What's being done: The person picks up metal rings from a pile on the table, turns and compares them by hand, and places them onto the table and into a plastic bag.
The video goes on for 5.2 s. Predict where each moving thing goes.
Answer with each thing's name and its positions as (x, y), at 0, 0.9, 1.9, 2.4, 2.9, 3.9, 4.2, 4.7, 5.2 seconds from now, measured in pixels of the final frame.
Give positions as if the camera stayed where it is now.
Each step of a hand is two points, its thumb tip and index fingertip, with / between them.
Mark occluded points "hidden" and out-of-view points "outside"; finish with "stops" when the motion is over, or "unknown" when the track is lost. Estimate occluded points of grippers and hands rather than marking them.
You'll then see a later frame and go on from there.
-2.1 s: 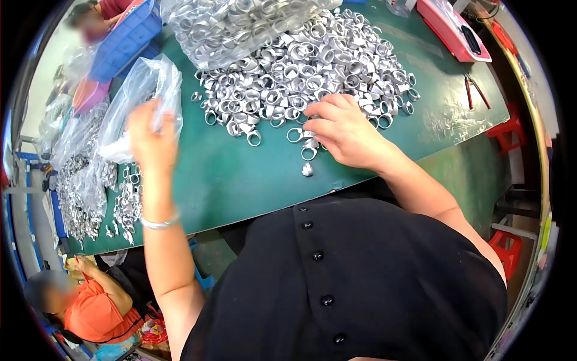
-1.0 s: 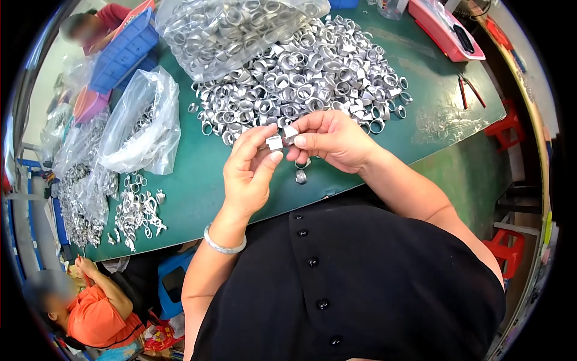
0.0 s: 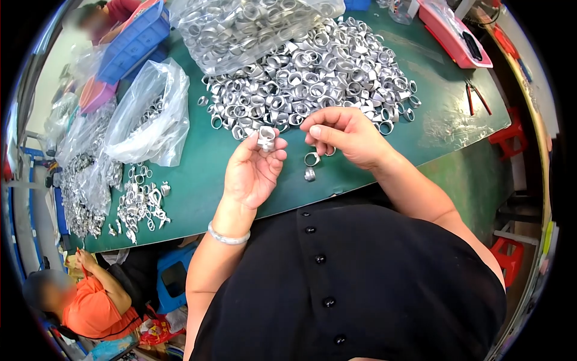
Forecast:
silver metal ring: (310, 174) (310, 174) (302, 171) (288, 165) (273, 162) (267, 174) (253, 171) hidden hidden
silver metal ring: (312, 159) (312, 159) (311, 158) (303, 160) (290, 149) (268, 153) (255, 152) hidden hidden
left hand: (253, 133)/(273, 133) (129, 113)/(120, 108) (307, 177)/(300, 163) (289, 170)/(280, 162) (279, 171)/(269, 162) (253, 151)/(277, 148) (241, 149)/(265, 143) (125, 112)/(109, 108) (267, 143)/(248, 145)
right hand: (313, 130)/(302, 128) (324, 133)/(320, 125) (324, 161)/(317, 151) (314, 166)/(307, 157) (311, 152)/(301, 143) (290, 154)/(279, 131) (302, 142)/(299, 130) (299, 125)/(297, 121) (285, 130)/(289, 128)

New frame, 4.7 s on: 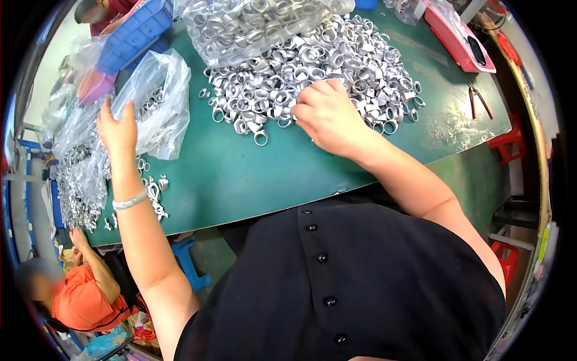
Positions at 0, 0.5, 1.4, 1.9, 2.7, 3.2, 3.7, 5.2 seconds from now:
silver metal ring: (261, 138) (259, 138) (270, 149) (269, 148) (123, 114) hidden hidden hidden
silver metal ring: hidden hidden (283, 143) (281, 146) (126, 111) hidden hidden hidden
silver metal ring: hidden hidden hidden hidden (256, 123) (257, 122) (256, 130) (256, 145)
silver metal ring: hidden hidden hidden hidden (285, 128) (287, 130) (288, 128) (256, 134)
left hand: (124, 102)/(108, 98) (270, 139)/(251, 139) (282, 157)/(276, 128) (270, 146)/(279, 134) (117, 111)/(124, 109) (246, 127)/(247, 110) (257, 131)/(257, 132) (243, 138)/(268, 135)
right hand: (304, 121)/(302, 116) (290, 126)/(294, 123) (297, 151)/(293, 149) (296, 157)/(290, 148) (300, 129)/(294, 123) (296, 135)/(293, 125) (293, 139)/(294, 124) (301, 136)/(294, 120)

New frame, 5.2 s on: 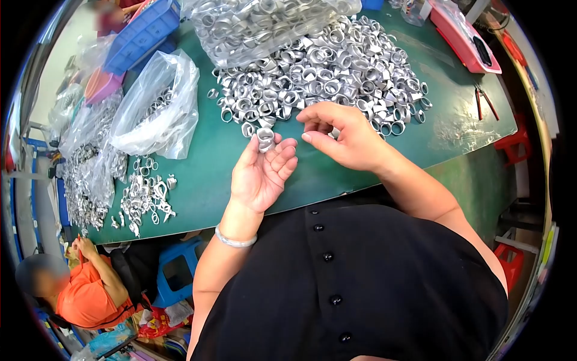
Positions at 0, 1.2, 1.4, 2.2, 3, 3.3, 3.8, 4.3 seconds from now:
silver metal ring: hidden hidden (265, 119) (279, 142) (280, 153) (274, 147) (237, 139) hidden
silver metal ring: hidden hidden (293, 118) (295, 142) (293, 148) (275, 137) (236, 129) hidden
left hand: (252, 138)/(277, 136) (267, 136)/(268, 124) (260, 135)/(259, 126) (288, 156)/(279, 126) (297, 161)/(286, 134) (256, 135)/(279, 137) (216, 124)/(241, 127) (212, 109)/(202, 92)
right hand: (310, 136)/(303, 120) (295, 120)/(295, 122) (304, 130)/(303, 126) (304, 153)/(299, 131) (307, 154)/(299, 139) (307, 145)/(299, 127) (316, 130)/(311, 118) (303, 124)/(302, 113)

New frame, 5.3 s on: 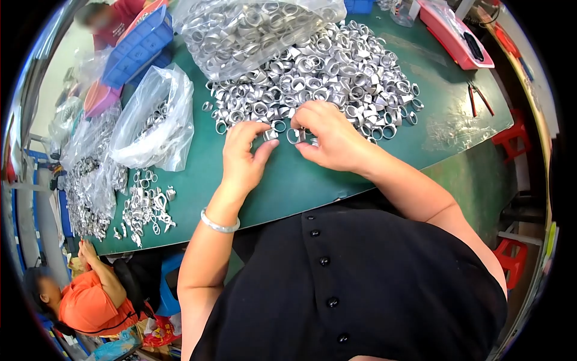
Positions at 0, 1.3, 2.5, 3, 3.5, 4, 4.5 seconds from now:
silver metal ring: (270, 134) (257, 147) hidden hidden hidden hidden hidden
silver metal ring: (294, 135) (260, 139) hidden hidden hidden hidden hidden
silver metal ring: hidden hidden (249, 136) (264, 142) (275, 149) (281, 157) (275, 158)
silver metal ring: hidden hidden hidden (278, 134) (291, 147) (294, 155) (282, 154)
left hand: (271, 144)/(268, 128) (244, 139)/(263, 141) (249, 138)/(242, 132) (253, 147)/(256, 143) (279, 162)/(250, 123) (290, 167)/(284, 142) (272, 155)/(273, 143)
right hand: (303, 142)/(300, 128) (300, 152)/(292, 132) (282, 135)/(285, 134) (287, 143)/(283, 128) (295, 160)/(287, 134) (299, 164)/(284, 131) (299, 165)/(283, 123)

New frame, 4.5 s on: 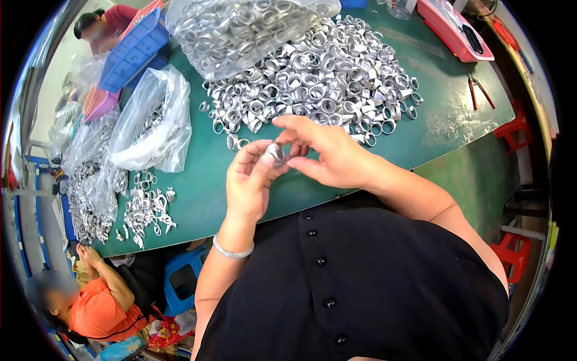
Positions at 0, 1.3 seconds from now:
silver metal ring: (271, 157) (180, 145)
silver metal ring: (278, 153) (179, 137)
left hand: (268, 153)/(269, 142) (167, 142)/(176, 137)
right hand: (295, 163)/(277, 121) (288, 140)/(283, 125)

